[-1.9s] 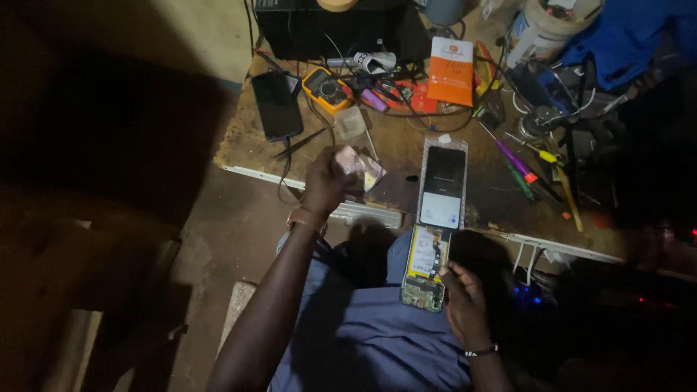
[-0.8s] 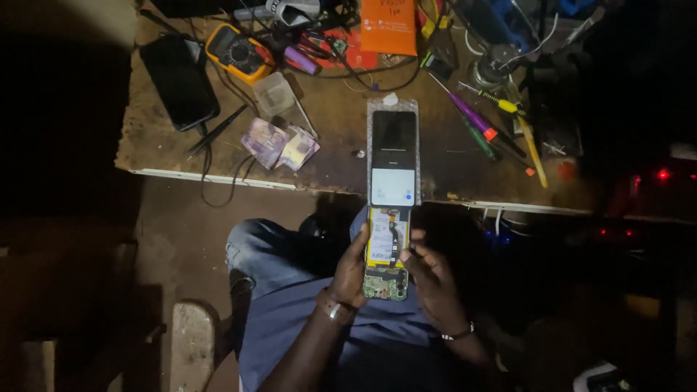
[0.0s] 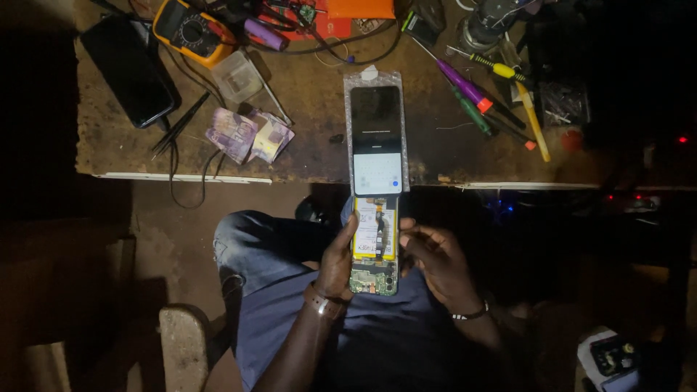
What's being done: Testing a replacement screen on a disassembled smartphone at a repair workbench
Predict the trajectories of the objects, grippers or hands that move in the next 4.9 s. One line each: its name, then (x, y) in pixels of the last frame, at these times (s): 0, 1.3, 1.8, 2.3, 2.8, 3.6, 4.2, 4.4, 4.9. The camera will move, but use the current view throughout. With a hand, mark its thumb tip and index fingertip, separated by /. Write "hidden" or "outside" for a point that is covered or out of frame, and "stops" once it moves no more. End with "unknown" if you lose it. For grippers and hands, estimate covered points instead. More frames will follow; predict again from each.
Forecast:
left hand: (354, 206)/(410, 213) (357, 209)/(405, 213) (358, 210)/(402, 214) (364, 214)/(392, 212) (358, 213)/(405, 218) (358, 214)/(405, 217) (359, 214)/(400, 217) stops
right hand: (398, 235)/(395, 239) (394, 245)/(391, 243) (393, 246)/(391, 242) (392, 244)/(392, 242) (394, 246)/(393, 240) (398, 247)/(396, 244) (396, 249)/(395, 244) (395, 249)/(393, 247) (393, 244)/(390, 244)

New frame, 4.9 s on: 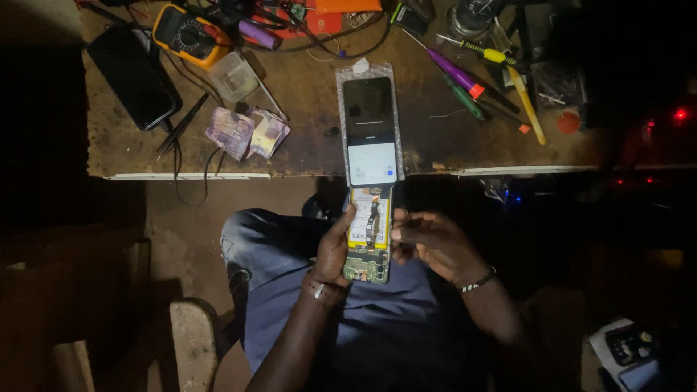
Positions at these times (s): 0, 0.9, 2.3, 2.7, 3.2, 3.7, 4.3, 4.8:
left hand: (356, 203)/(393, 205) (354, 199)/(396, 204) (357, 201)/(399, 205) (371, 213)/(381, 195) (357, 206)/(388, 206) (367, 213)/(381, 199) (359, 201)/(393, 200) (353, 200)/(400, 204)
right hand: (390, 232)/(388, 233) (391, 232)/(389, 228) (388, 236)/(389, 235) (390, 234)/(389, 232) (390, 234)/(388, 235) (391, 233)/(390, 232) (428, 206)/(426, 196) (395, 148)/(390, 120)

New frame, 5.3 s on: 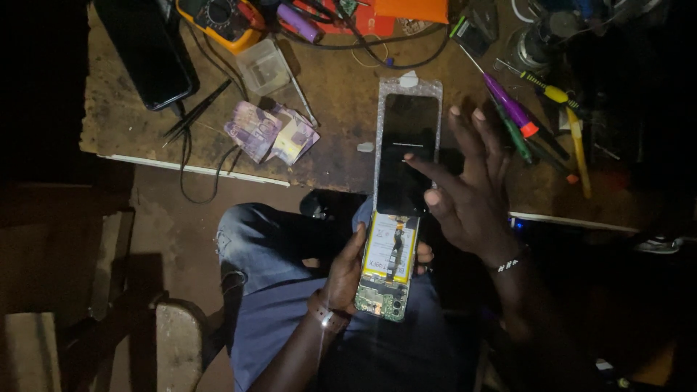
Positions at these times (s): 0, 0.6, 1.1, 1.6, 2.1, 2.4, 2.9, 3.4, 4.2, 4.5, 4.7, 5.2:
right hand: (430, 196)/(407, 158) (423, 181)/(410, 151) (415, 188)/(403, 163) (413, 187)/(404, 160) (418, 179)/(417, 161) (422, 184)/(416, 174) (418, 204)/(409, 201) (436, 170)/(443, 130) (428, 170)/(435, 136) (429, 169)/(434, 137) (430, 169)/(430, 140) (435, 183)/(436, 186)

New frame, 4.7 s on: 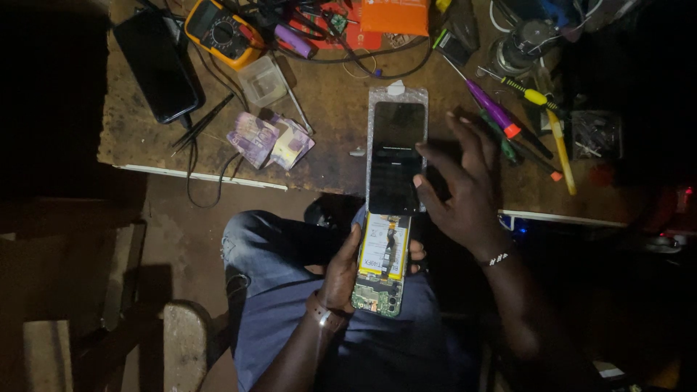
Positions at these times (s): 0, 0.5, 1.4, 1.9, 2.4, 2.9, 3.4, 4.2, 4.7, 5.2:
left hand: (359, 223)/(407, 233) (356, 223)/(406, 232) (355, 220)/(407, 229) (355, 219)/(407, 228) (355, 219)/(408, 228) (354, 219)/(406, 228) (353, 218)/(405, 226) (356, 221)/(404, 227) (380, 231)/(395, 221) (388, 244)/(392, 217)
right hand: (419, 175)/(418, 148) (423, 186)/(425, 190) (430, 186)/(414, 188) (426, 188)/(405, 177) (428, 177)/(418, 154) (428, 176)/(418, 155) (430, 177)/(419, 157) (428, 183)/(414, 179) (424, 240)/(419, 239) (404, 256)/(400, 258)

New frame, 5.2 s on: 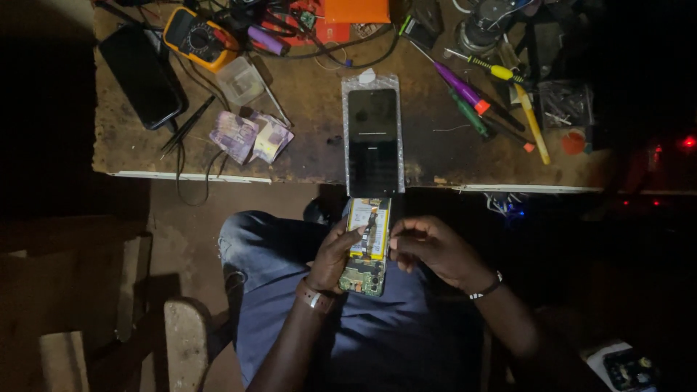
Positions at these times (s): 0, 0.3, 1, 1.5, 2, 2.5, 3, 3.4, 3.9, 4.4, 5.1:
left hand: (373, 231)/(377, 206) (372, 231)/(375, 206) (371, 233)/(375, 207) (371, 231)/(374, 207) (373, 230)/(376, 206) (373, 230)/(379, 210) (373, 230)/(377, 205) (372, 228)/(374, 204) (373, 228)/(377, 204) (376, 230)/(379, 207) (367, 209)/(379, 191)
right hand: (390, 243)/(387, 245) (390, 245)/(388, 248) (391, 246)/(392, 248) (391, 245)/(390, 244) (390, 244)/(391, 245) (392, 243)/(392, 243) (390, 245)/(393, 245) (391, 244)/(392, 241) (392, 243)/(392, 244) (394, 241)/(390, 241) (357, 256)/(354, 253)

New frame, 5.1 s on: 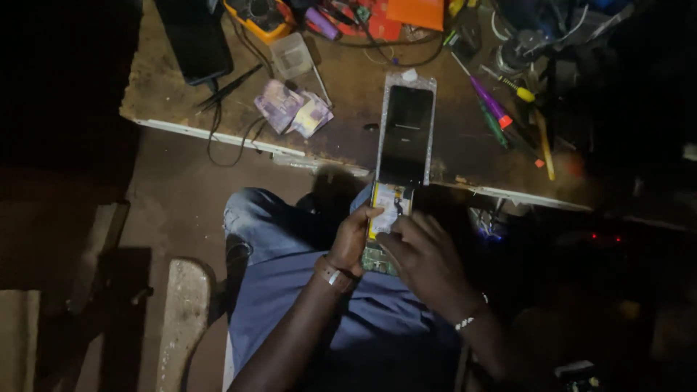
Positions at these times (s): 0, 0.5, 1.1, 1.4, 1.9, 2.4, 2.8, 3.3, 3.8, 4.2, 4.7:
left hand: (382, 203)/(391, 189) (394, 202)/(408, 200) (391, 206)/(404, 197) (383, 207)/(413, 200) (377, 235)/(384, 200) (384, 241)/(385, 198) (386, 243)/(387, 197) (387, 231)/(388, 202) (386, 232)/(388, 204) (384, 229)/(388, 203) (385, 225)/(388, 199)
right hand: (380, 241)/(377, 238) (376, 238)/(387, 243) (411, 228)/(407, 215) (431, 249)/(431, 242) (391, 253)/(390, 228) (390, 245)/(393, 236) (399, 246)/(401, 230) (393, 246)/(394, 225) (376, 243)/(386, 224) (380, 242)/(391, 222) (381, 237)/(393, 219)

